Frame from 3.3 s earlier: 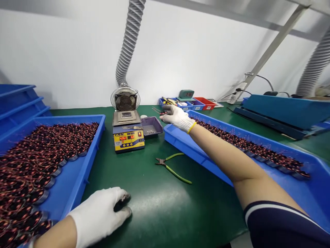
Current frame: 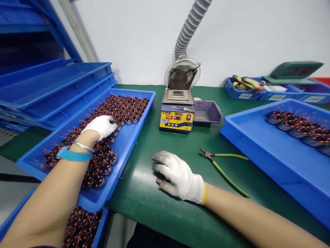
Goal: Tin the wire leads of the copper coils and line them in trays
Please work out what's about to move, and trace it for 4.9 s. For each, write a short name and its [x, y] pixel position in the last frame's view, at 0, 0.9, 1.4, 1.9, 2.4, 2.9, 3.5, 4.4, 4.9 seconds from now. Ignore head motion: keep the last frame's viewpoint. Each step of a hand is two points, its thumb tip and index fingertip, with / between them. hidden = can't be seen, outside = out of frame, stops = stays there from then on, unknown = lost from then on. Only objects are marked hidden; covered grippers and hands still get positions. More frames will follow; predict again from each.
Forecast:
copper coil with wire leads: hidden [116, 139] [169, 153] [172, 152] [180, 149] [198, 101] [176, 73] [178, 73] [181, 73]
left hand: [119, 125]/[117, 127] [121, 143]/[120, 135] [166, 160]/[169, 138] [170, 160]/[165, 148] [165, 142]/[160, 149] [173, 155]/[165, 162] [170, 174]/[169, 167] stops
right hand: [159, 179]/[153, 169] [162, 173]/[158, 161] [169, 160]/[167, 139] [171, 158]/[171, 141] [173, 156]/[180, 142] [190, 105]/[194, 95] [173, 77]/[180, 71] [175, 75]/[182, 69] [178, 76]/[185, 72]

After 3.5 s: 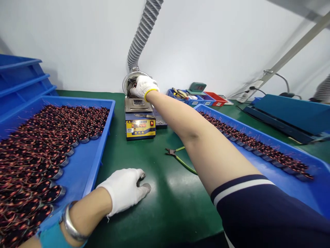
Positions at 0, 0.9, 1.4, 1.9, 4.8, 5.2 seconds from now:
left hand: [148, 185]/[145, 178] [148, 185]/[145, 178] [148, 186]/[145, 178] [148, 185]/[145, 177] [67, 186]/[65, 166] [68, 191]/[78, 165]

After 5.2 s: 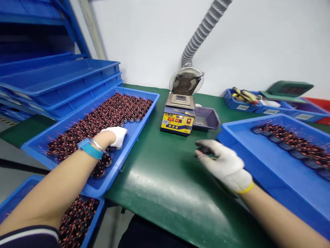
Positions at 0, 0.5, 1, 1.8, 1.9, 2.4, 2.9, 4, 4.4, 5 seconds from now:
copper coil with wire leads: hidden hidden [124, 137] [167, 154] [170, 153] [188, 124] [194, 78] hidden hidden [197, 89]
left hand: [118, 146]/[125, 135] [115, 147]/[119, 133] [125, 143]/[125, 139] [166, 163]/[165, 126] [165, 156]/[158, 120] [173, 156]/[164, 147] [169, 153]/[162, 146] [167, 157]/[161, 150] stops
right hand: [198, 149]/[195, 142] [184, 164]/[180, 157] [184, 163]/[181, 157] [167, 162]/[168, 146] [168, 159]/[171, 145] [187, 121]/[186, 117] [188, 75]/[194, 78] unknown

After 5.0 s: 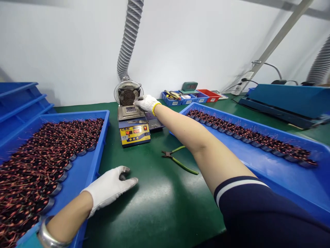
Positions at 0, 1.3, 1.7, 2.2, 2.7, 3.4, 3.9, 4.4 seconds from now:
copper coil with wire leads: [140, 100] [197, 123] hidden hidden hidden hidden hidden hidden
copper coil with wire leads: hidden hidden hidden hidden [74, 177] [131, 180] [142, 159] [139, 171]
left hand: [138, 177]/[130, 171] [62, 148]/[55, 142] [68, 184]/[68, 168] [70, 178]/[63, 168] [75, 184]/[76, 169] [137, 187]/[123, 170] [136, 175]/[115, 153] [102, 148]/[102, 162]
right hand: [134, 103]/[134, 103] [192, 119]/[200, 117] [182, 114]/[184, 107] [184, 119]/[187, 112] [183, 119]/[185, 112] [136, 194]/[120, 169] [135, 167]/[135, 152] [135, 178]/[132, 160]

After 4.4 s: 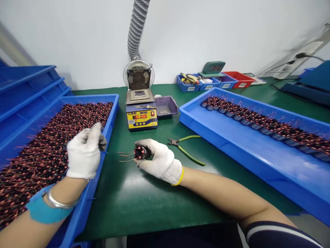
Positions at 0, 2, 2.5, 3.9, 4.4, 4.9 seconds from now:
copper coil with wire leads: [141, 153] [147, 81] [147, 81] [183, 85] [220, 115] hidden
left hand: [105, 127]/[106, 140] [135, 150]/[133, 157] [135, 151]/[132, 158] [137, 152]/[135, 154] unknown
right hand: [136, 159]/[135, 143] [150, 87]/[146, 81] [151, 86]/[146, 81] [178, 91]/[182, 82] [219, 110]/[225, 109] [213, 99]/[221, 96]

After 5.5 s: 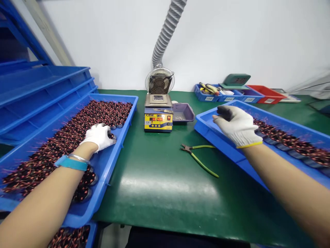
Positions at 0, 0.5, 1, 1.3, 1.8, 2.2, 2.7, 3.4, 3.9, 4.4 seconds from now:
copper coil with wire leads: [111, 136] [122, 133] [154, 145] [153, 147] [154, 142] [159, 138] [159, 137] [161, 135] [173, 89] [160, 82]
left hand: [116, 138]/[110, 132] [125, 135]/[120, 125] [146, 159]/[139, 123] [149, 143]/[141, 152] [132, 123]/[138, 136] [134, 127]/[131, 129] [147, 139]/[141, 129] [143, 136]/[135, 131] [153, 148]/[148, 144] [151, 153]/[147, 150]
right hand: [213, 116]/[217, 106] [144, 162]/[146, 133] [151, 151]/[150, 135] [148, 152]/[151, 138] [150, 148]/[155, 134] [154, 143]/[160, 130] [156, 142]/[160, 129] [157, 140]/[162, 128] [167, 93]/[169, 86] [155, 85]/[162, 80]

